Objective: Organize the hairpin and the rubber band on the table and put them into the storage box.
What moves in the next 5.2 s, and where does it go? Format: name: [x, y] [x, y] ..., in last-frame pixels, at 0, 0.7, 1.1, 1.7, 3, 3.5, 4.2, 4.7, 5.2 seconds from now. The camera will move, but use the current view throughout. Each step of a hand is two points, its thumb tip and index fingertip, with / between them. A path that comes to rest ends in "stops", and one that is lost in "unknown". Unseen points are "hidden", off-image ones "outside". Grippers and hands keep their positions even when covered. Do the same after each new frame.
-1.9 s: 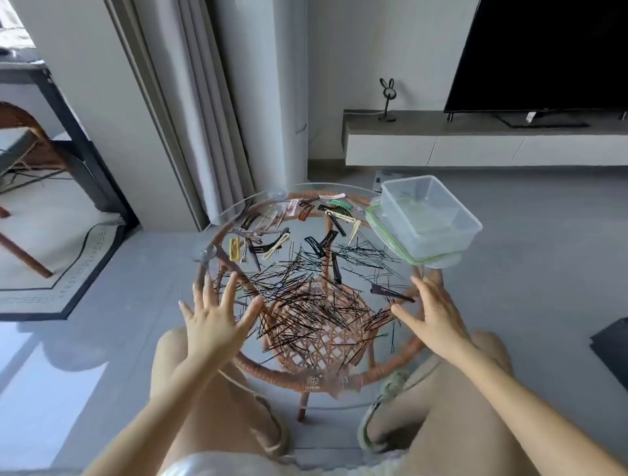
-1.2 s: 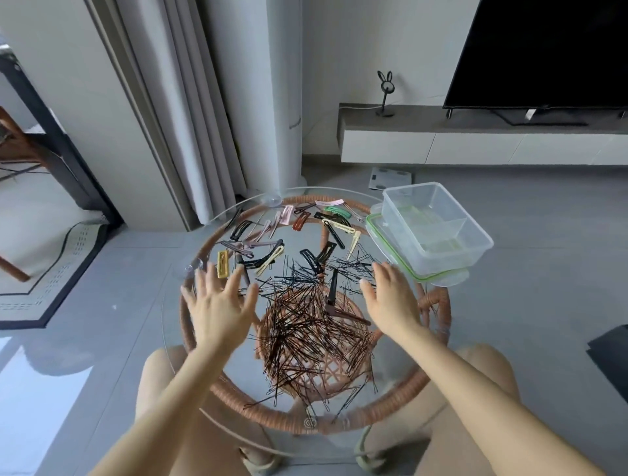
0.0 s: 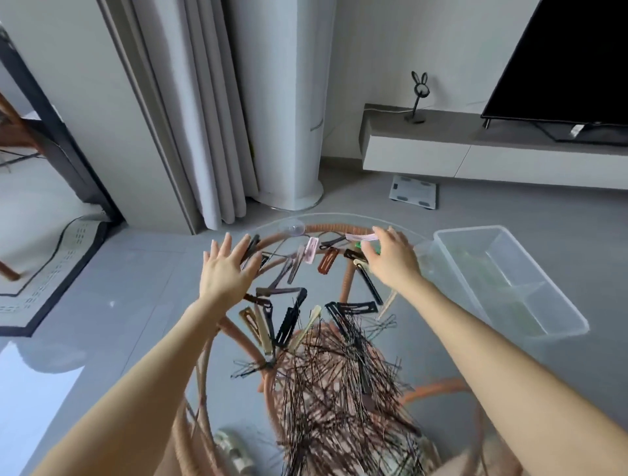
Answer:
pile of black bobby pins: [339, 402] [339, 402] [339, 402] [339, 402] [342, 389] stops
long dark purple hair clip: [391, 415] [391, 415] [391, 415] [391, 415] hidden hidden [368, 392] [461, 320] [495, 253]
green hair clip: [365, 246] [353, 286] [343, 319] stops
pink rectangular hair clip: [311, 249] [311, 249] [313, 248] hidden [291, 297] stops
slim light pink hair clip: [361, 237] [345, 273] [333, 304] stops
left hand: [258, 253]/[247, 234] [311, 304]/[318, 290] [299, 246]/[293, 235] [266, 327]/[254, 302] outside/[370, 388] [323, 346]/[320, 337] [309, 331]/[316, 330] [331, 286]/[335, 286] [394, 256]/[397, 267]
right hand: [366, 240]/[376, 227] [323, 315]/[318, 295] [318, 243]/[316, 232] [389, 327]/[394, 302] [346, 472]/[372, 362] [367, 404]/[372, 384] [370, 401]/[355, 369] [445, 304]/[442, 305] [495, 251]/[479, 237]

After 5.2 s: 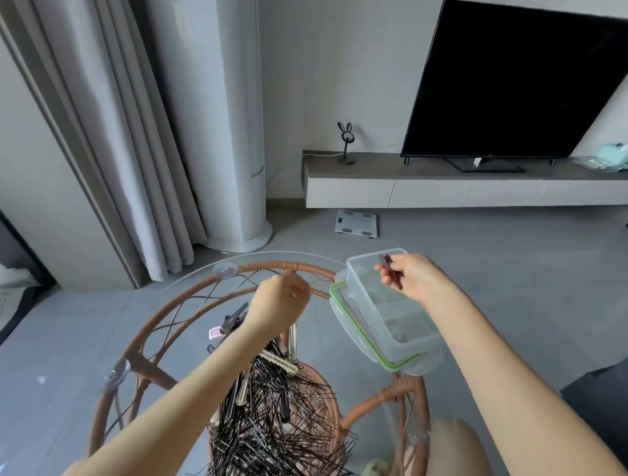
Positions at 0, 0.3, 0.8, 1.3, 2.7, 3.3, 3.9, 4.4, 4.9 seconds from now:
long dark purple hair clip: [391, 271] [387, 270] [413, 276] [408, 311] hidden hidden hidden hidden hidden
slim light pink hair clip: [252, 333] [252, 333] hidden hidden [261, 318] [325, 260] [374, 285] stops
black snap hair clip: hidden hidden hidden hidden [230, 332] [243, 290] [381, 261] [376, 272] [371, 283]
left hand: [303, 284]/[308, 294] [388, 248]/[380, 266] [406, 258]/[402, 275] [413, 279]/[403, 285] [228, 336]/[227, 328] [239, 294]/[234, 310] [366, 265]/[364, 274] [303, 273]/[307, 268] [237, 345]/[220, 319]
right hand: [390, 270]/[378, 259] [386, 266]/[375, 262] [414, 265]/[402, 271] [414, 303]/[425, 320] [256, 319]/[255, 313] [327, 258]/[328, 254] [398, 271]/[391, 272] [363, 271]/[353, 275] [228, 339]/[259, 314]

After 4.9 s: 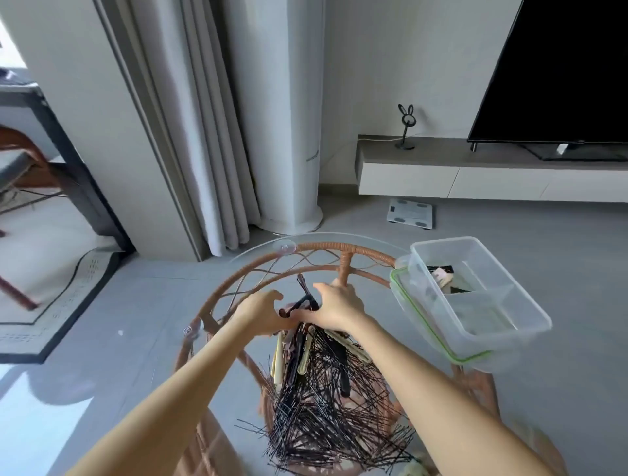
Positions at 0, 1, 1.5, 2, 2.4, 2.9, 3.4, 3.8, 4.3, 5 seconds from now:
bunch of dark hair clips: [301, 299] [327, 279] [463, 236] [447, 280] [447, 280] [447, 280] [447, 280] [447, 280] hidden hidden
yellow hair clip: [275, 361] [275, 361] [275, 361] [275, 361] [275, 361] [286, 342] [297, 321] [390, 257] [412, 265] [439, 274]
left hand: [297, 319]/[280, 293] [312, 269]/[310, 270] [442, 226]/[444, 231] [395, 236]/[399, 239] [304, 318]/[290, 311] [298, 346]/[296, 331] [304, 299]/[309, 293] [390, 235]/[395, 231] [453, 263]/[450, 265] [316, 315]/[319, 310]
right hand: [289, 312]/[317, 292] [338, 273]/[328, 254] [472, 235]/[465, 218] [465, 253]/[456, 243] [337, 319]/[347, 295] [305, 323]/[313, 319] [333, 291]/[334, 287] [449, 230]/[460, 250] [475, 269]/[463, 263] [358, 339]/[363, 337]

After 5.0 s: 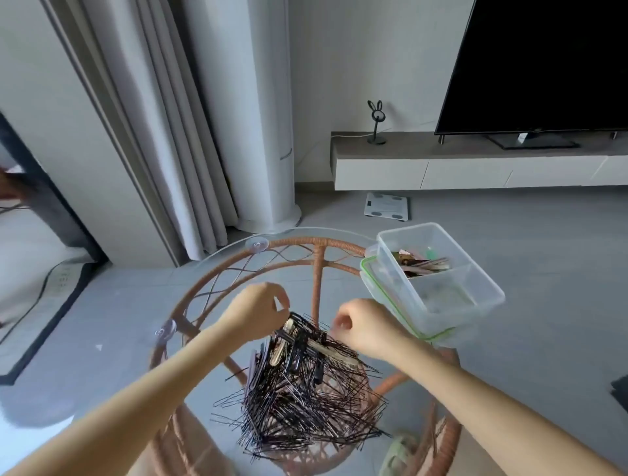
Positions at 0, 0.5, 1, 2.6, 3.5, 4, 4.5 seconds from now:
long cream hair clip: [334, 354] [329, 332] hidden hidden hidden hidden hidden
left hand: [286, 306]/[290, 302] [270, 358]/[258, 350] [252, 339]/[250, 332] [387, 226]/[396, 227] [286, 358]/[261, 350] [265, 320]/[251, 333] [289, 314]/[283, 315]
right hand: [328, 326]/[333, 324] [327, 333]/[330, 345] [289, 344]/[304, 326] [420, 252]/[415, 248] [273, 326]/[293, 323] [296, 318]/[298, 310] [325, 302]/[324, 300]

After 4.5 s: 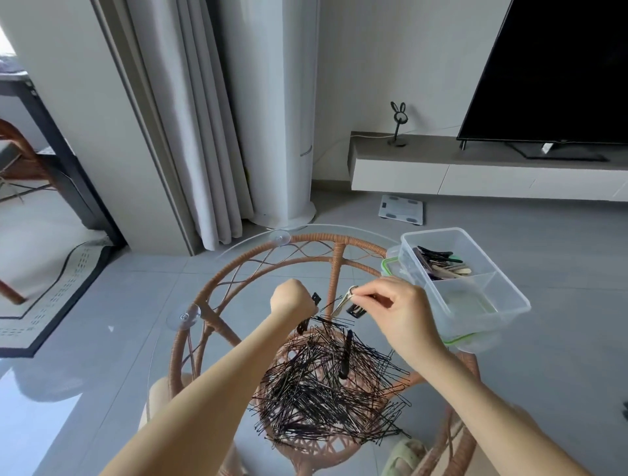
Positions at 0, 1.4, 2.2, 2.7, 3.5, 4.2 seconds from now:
long black hair clip: [345, 354] [347, 356] [343, 325] [346, 323] [451, 252] hidden
left hand: [310, 308]/[305, 308] [309, 309]/[298, 310] [343, 332]/[341, 307] [339, 326]/[341, 318] [320, 286]/[327, 286] [374, 298]/[380, 284]
right hand: [353, 298]/[352, 296] [349, 365]/[343, 332] [353, 314]/[352, 302] [351, 317]/[354, 325] [461, 241]/[461, 240] [389, 354]/[394, 323]

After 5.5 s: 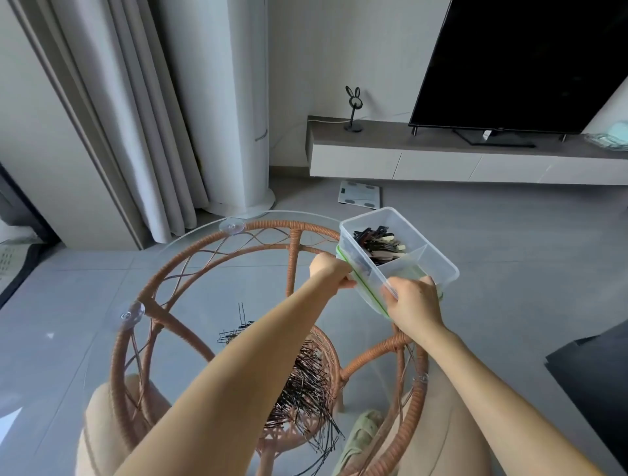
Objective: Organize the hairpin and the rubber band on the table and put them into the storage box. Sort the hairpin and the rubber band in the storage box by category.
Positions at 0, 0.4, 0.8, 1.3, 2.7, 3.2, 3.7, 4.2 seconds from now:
clear lid with green seal: [387, 275] [334, 270] [310, 279] stops
pile of black bobby pins: [294, 383] [294, 383] [294, 383] [258, 400] [268, 375] stops
small bunch of black bobby pins: hidden hidden hidden hidden [309, 372] [332, 275] [318, 279] [322, 281]
thick bunch of black bobby pins: hidden hidden hidden hidden [207, 373] [246, 312] [269, 286] [335, 253]
left hand: [345, 272]/[345, 273] [287, 281]/[289, 282] [240, 294]/[245, 289] [267, 333]/[278, 320] [228, 365]/[213, 351] [262, 311]/[245, 307] [285, 284]/[267, 283] [342, 255]/[331, 248]
right hand: [388, 287]/[394, 299] [331, 282]/[342, 298] [318, 363]/[322, 318] [255, 417]/[278, 332] [311, 362]/[309, 348] [339, 269]/[340, 263] [320, 275]/[316, 270] [372, 238]/[364, 244]

